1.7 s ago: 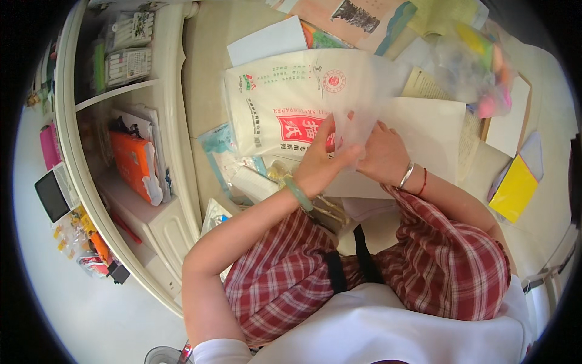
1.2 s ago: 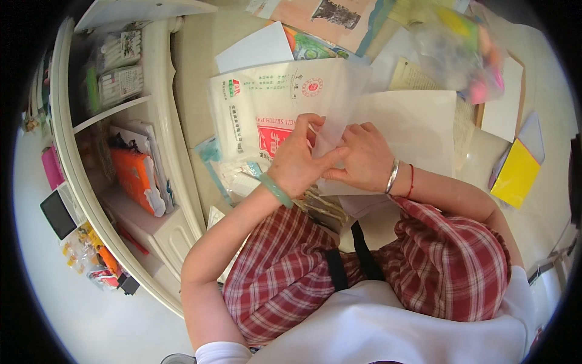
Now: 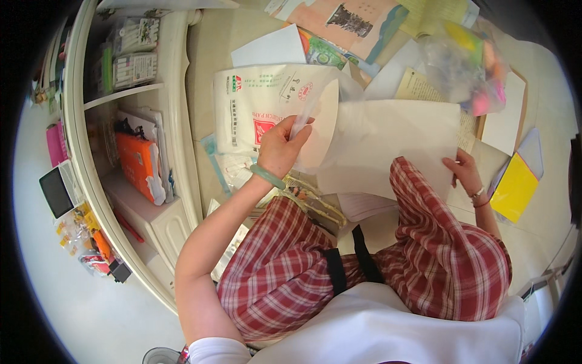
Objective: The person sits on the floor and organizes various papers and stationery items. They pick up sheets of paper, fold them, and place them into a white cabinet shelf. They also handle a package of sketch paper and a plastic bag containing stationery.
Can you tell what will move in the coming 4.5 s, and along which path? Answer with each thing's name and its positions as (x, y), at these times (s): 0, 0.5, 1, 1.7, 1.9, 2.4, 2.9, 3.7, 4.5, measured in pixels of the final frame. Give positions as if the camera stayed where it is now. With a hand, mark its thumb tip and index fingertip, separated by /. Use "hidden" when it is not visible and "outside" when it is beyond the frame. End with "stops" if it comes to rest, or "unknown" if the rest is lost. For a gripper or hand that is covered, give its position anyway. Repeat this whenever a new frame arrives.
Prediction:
large cream sketch paper sheet: (389, 147) (445, 152) (424, 138) (412, 131) (404, 146) (400, 150) (395, 149) (392, 147) (382, 149)
left hand: (308, 130)/(309, 121) (318, 134)/(319, 120) (324, 147)/(318, 123) (314, 164)/(303, 158) (313, 163)/(302, 156) (316, 181)/(308, 169) (320, 185)/(311, 174) (326, 187)/(317, 189) (324, 184)/(316, 189)
right hand: (445, 160)/(443, 155) (510, 155)/(503, 145) (490, 125)/(481, 121) (484, 123)/(476, 119) (476, 154)/(469, 148) (467, 168)/(464, 157) (456, 172)/(455, 158) (453, 165)/(449, 154) (411, 173)/(405, 159)

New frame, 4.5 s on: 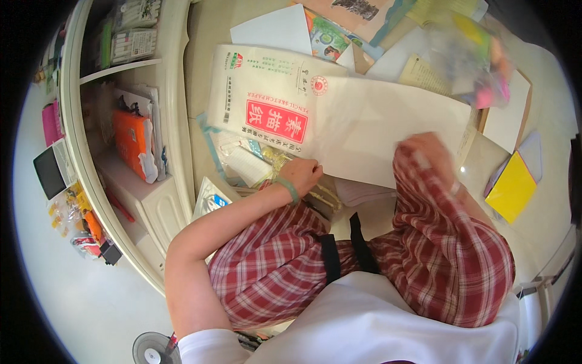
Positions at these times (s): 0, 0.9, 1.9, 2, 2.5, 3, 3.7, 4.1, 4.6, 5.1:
large cream sketch paper sheet: (387, 129) (386, 112) (384, 123) (377, 119) (378, 124) (376, 116) (382, 111) (382, 112) (374, 110) (360, 124)
left hand: (321, 166)/(312, 171) (343, 162)/(335, 163) (352, 109)/(342, 113) (357, 111)/(349, 114) (332, 153)/(317, 154) (327, 152)/(317, 156) (340, 152)/(329, 155) (357, 120)/(333, 124) (353, 87)/(343, 89) (354, 107)/(346, 109)
right hand: (412, 160)/(407, 145) (334, 155)/(323, 143) (411, 85)/(414, 90) (400, 78)/(400, 84) (397, 86)/(394, 92) (367, 178)/(349, 160) (358, 162)/(347, 152) (454, 119)/(458, 113) (429, 106)/(424, 109) (387, 118)/(376, 117)

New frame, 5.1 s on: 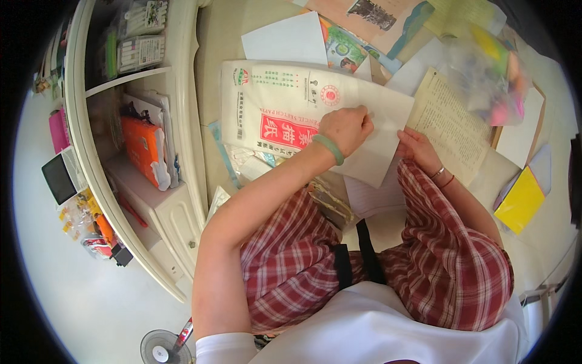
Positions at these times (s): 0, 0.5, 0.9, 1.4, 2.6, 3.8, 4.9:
sketch paper package with red label: (298, 114) (311, 114) (307, 111) (305, 99) (300, 97) (301, 96) (292, 129)
red-lined writing paper pad: (373, 191) (373, 191) (373, 191) (377, 173) (376, 188) (414, 142) (406, 149)
left hand: (367, 121)/(359, 122) (399, 142)/(392, 140) (391, 127)/(383, 125) (354, 144)/(345, 149) (354, 154)/(356, 122) (341, 109)/(338, 90) (326, 70)/(303, 49)
right hand: (400, 130)/(390, 129) (372, 134)/(367, 130) (360, 125)/(354, 118) (402, 138)/(406, 124) (390, 157)/(391, 150) (458, 137)/(458, 126) (384, 117)/(380, 115)

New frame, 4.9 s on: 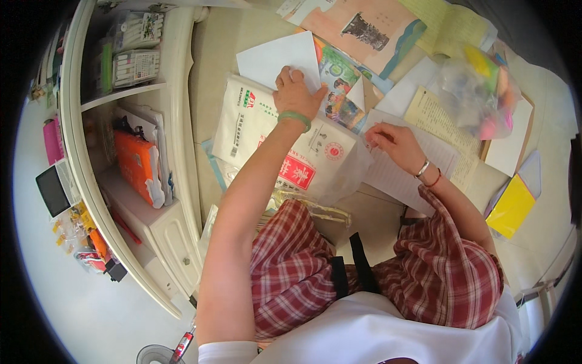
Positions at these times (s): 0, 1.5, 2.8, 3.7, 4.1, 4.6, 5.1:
white printer paper sheets: (280, 62) (321, 105) (264, 134) (171, 194) (188, 202) (175, 209) (166, 201)
left hand: (319, 90)/(296, 69) (276, 94)/(281, 90) (246, 147)/(247, 142) (153, 190)/(168, 182) (157, 176)/(143, 171) (143, 176)/(142, 176) (141, 178)/(139, 176)
right hand: (375, 137)/(371, 135) (390, 114)/(382, 109) (358, 142)/(353, 137) (230, 178)/(228, 154) (237, 174)/(238, 158) (215, 176)/(215, 163) (202, 174)/(205, 161)

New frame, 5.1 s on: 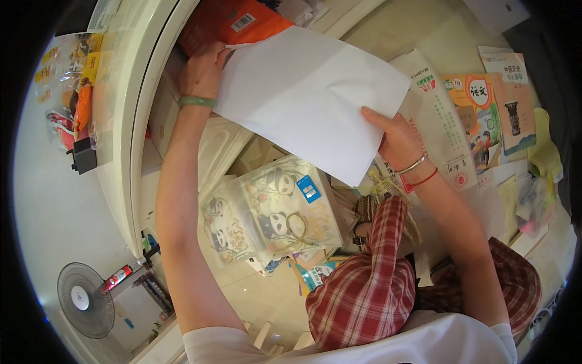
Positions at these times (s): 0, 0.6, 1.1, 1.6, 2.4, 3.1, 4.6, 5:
white printer paper sheets: (309, 102) (312, 102) (318, 97) (310, 99) (307, 98) (307, 98) (290, 90) (283, 83)
orange printer paper pack: (232, 23) (232, 40) (231, 43) (232, 40) (230, 43) (231, 45) stops
left hand: (226, 49)/(222, 47) (249, 112)/(231, 100) (242, 90)/(227, 81) (236, 90)/(220, 77) (234, 89)/(240, 75) (227, 93)/(238, 81) (233, 89)/(244, 82) (243, 98)/(249, 93)
right hand: (367, 110)/(359, 97) (359, 113)/(354, 105) (365, 112)/(361, 97) (362, 120)/(355, 109) (359, 119)/(350, 107) (353, 111)/(346, 100) (333, 101)/(325, 110) (307, 91)/(300, 102)

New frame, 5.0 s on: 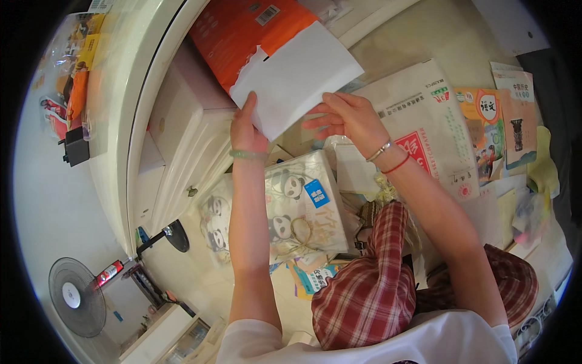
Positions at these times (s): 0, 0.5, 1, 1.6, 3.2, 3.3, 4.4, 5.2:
sketch paper package with red label: (420, 132) (420, 132) (420, 132) (420, 132) (420, 132) (420, 132) (511, 145) (484, 162)
white printer paper sheets: (298, 80) (290, 72) (285, 67) (278, 62) hidden hidden hidden hidden
orange printer paper pack: (250, 38) (246, 34) (241, 34) (243, 33) (323, 20) stops
left hand: (253, 93)/(258, 88) (250, 92)/(255, 90) (261, 91)/(271, 90) (248, 73)/(261, 69) (443, 240)/(451, 241) (444, 237)/(453, 237) (555, 151)/(551, 132) (439, 221)/(446, 221)
right hand: (328, 92)/(316, 103) (317, 68)/(316, 82) (320, 50)/(321, 57) (298, 32)/(297, 41) (474, 225)/(472, 219) (474, 224)/(473, 218) (504, 214)/(497, 198) (504, 207)/(509, 193)

